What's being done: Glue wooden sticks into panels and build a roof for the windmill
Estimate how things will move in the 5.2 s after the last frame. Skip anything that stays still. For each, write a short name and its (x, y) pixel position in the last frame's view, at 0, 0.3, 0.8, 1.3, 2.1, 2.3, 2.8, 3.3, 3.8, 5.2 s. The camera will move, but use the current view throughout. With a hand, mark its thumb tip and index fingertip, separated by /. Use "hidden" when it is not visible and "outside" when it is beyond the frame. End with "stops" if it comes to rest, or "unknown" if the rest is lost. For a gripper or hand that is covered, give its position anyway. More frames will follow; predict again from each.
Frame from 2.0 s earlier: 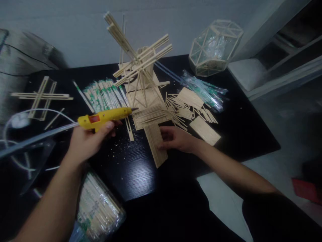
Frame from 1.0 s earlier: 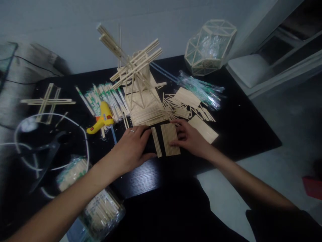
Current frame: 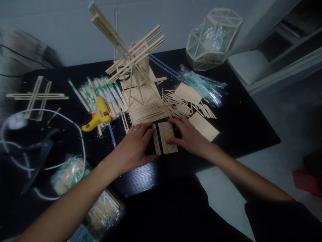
left hand: (156, 153)/(156, 130) (157, 152)/(158, 130) (157, 152)/(159, 131) (157, 151)/(159, 132) (157, 152)/(159, 132) (157, 152)/(159, 132) (157, 152)/(161, 132) (157, 152)/(160, 133) (157, 153)/(159, 132) (158, 152)/(161, 137)
right hand: (166, 140)/(165, 121) (166, 142)/(162, 129) (166, 145)/(160, 131) (166, 145)/(157, 131) (166, 144)/(158, 131) (166, 144)/(160, 130) (165, 145)/(158, 132) (166, 143)/(159, 130) (164, 143)/(159, 122) (163, 146)/(153, 121)

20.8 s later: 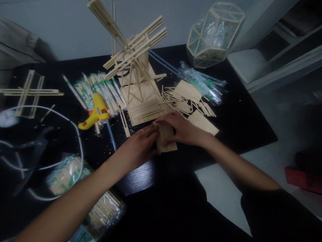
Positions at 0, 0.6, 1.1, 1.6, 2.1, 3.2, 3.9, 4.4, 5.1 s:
rectangular wooden stick panel: (188, 91) (188, 91) (188, 91) (188, 91) (184, 92) (181, 102) (180, 113) (164, 133) (165, 135)
left hand: (158, 150)/(160, 141) (158, 150)/(161, 142) (156, 150)/(159, 140) (157, 150)/(159, 138) (154, 147)/(157, 133) (152, 142)/(155, 135) (154, 138)/(155, 119) (161, 152)/(161, 117) (161, 154)/(163, 124)
right hand: (163, 143)/(155, 123) (163, 144)/(155, 125) (164, 142)/(155, 124) (164, 142)/(159, 123) (187, 99)/(185, 92) (182, 106)/(183, 92) (183, 118)/(186, 102) (167, 140)/(169, 119) (173, 137)/(171, 131)

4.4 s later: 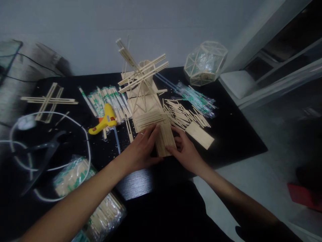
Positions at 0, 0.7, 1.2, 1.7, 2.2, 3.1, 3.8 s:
rectangular wooden stick panel: (165, 139) (166, 142) (165, 141) (164, 142) (164, 142) (165, 133) (164, 132)
left hand: (161, 157)/(163, 125) (161, 160)/(164, 132) (156, 145)/(155, 145) (157, 145)/(158, 145) (158, 145)/(158, 145) (157, 140)/(158, 137) (156, 138)/(160, 137)
right hand: (167, 146)/(169, 127) (173, 144)/(171, 138) (172, 142)/(173, 136) (172, 142)/(173, 135) (173, 142)/(173, 135) (167, 141)/(170, 135) (164, 136)/(163, 132)

